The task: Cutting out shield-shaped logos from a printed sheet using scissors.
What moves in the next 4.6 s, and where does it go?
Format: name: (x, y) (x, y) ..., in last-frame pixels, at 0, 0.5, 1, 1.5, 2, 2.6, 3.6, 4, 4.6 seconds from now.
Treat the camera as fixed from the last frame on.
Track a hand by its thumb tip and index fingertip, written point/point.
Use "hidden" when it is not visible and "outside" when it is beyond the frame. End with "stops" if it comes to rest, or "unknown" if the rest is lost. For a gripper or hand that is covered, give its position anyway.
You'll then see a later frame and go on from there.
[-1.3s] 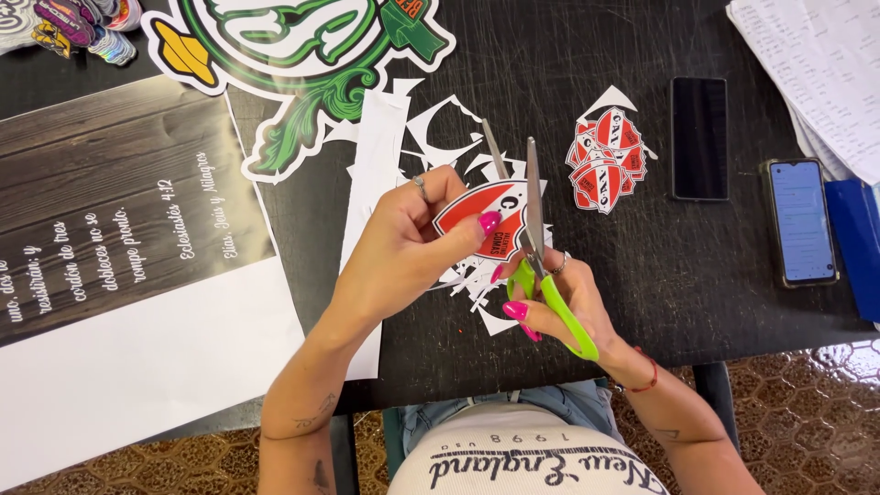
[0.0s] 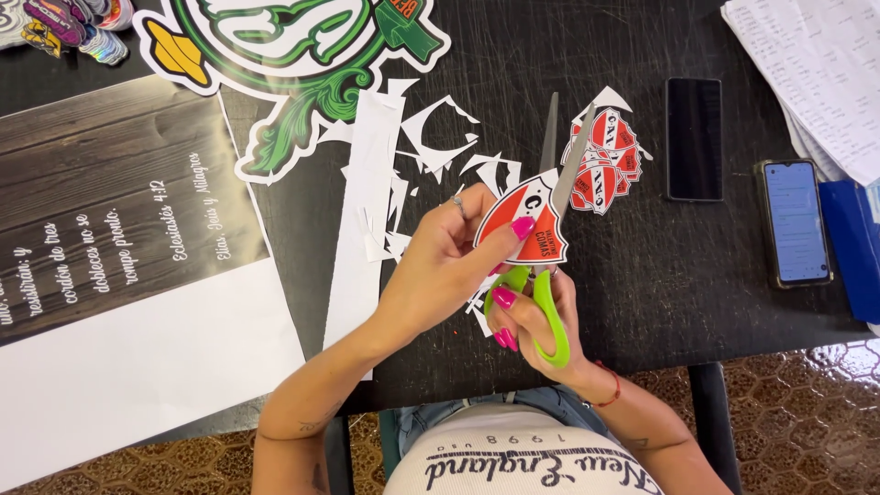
green-handled scissors: (546, 250) (533, 252) (528, 256) (526, 260) (527, 265) (529, 259) (639, 224) (629, 146) (736, 107)
red and white shield sticker: (524, 224) (489, 213) (472, 236) (469, 239) (475, 248) (490, 236) (481, 147) (584, 166) (607, 166)
long white paper strip: (362, 227) (362, 227) (362, 227) (362, 227) (362, 227) (362, 227) (362, 227) (362, 227) (447, 189)
heap of white paper scraps: (467, 282) (467, 282) (467, 282) (467, 282) (467, 282) (467, 282) (467, 282) (467, 282) (541, 232)
left hand: (521, 236)/(509, 245) (500, 214)/(494, 213) (465, 244)/(465, 240) (460, 251)/(459, 247) (463, 252)/(460, 248) (483, 245)/(480, 242) (484, 148)/(474, 163) (510, 282)/(484, 233) (537, 281)/(498, 202)
right hand: (503, 293)/(490, 276) (506, 300)/(496, 268) (513, 312)/(499, 271) (511, 314)/(500, 279) (505, 314)/(499, 281) (503, 301)/(496, 282) (585, 265)/(592, 227) (602, 182)/(619, 147) (691, 116)/(744, 95)

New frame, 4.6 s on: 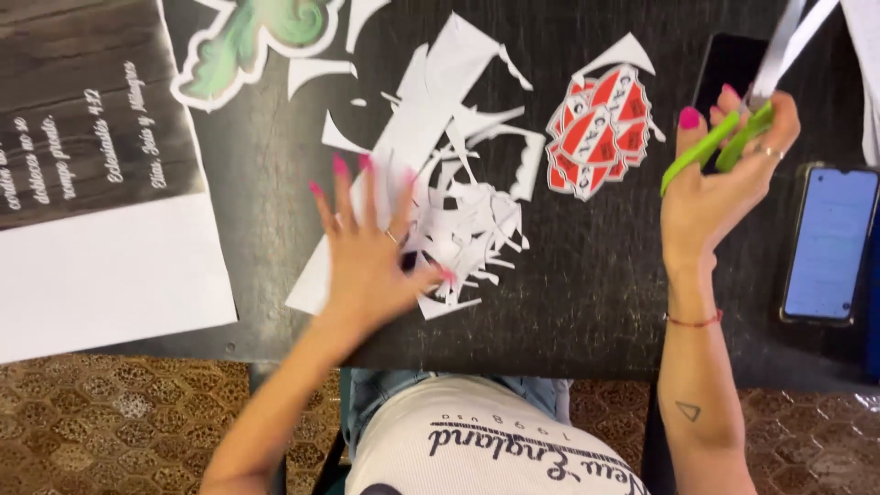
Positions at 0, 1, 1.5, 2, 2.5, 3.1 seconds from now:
green-handled scissors: (752, 106) (780, 107) (752, 133) (731, 136) stops
pile of red shield stickers: (600, 127) (600, 127) (600, 127) (600, 127) (578, 141) (588, 116)
long white paper strip: (399, 154) (329, 146) stops
heap of white paper scraps: (465, 231) (406, 192) stops
triangular white paper scrap: (624, 52) (624, 61) (448, 32) stops
L-shaped white paper scrap: (528, 155) (528, 155) (528, 155) (516, 152) (465, 140) (465, 140)
left hand: (462, 281)/(429, 184) (620, 48)/(644, 27) (581, 196)/(656, 67) (530, 180)/(540, 107) (559, 205)/(555, 108) (584, 156)/(555, 53)
right hand: (687, 110)/(755, 95) (742, 120)/(804, 99) (734, 177)/(775, 139) (685, 145)/(677, 133) (620, 129)/(629, 78) (577, 133)/(589, 123)

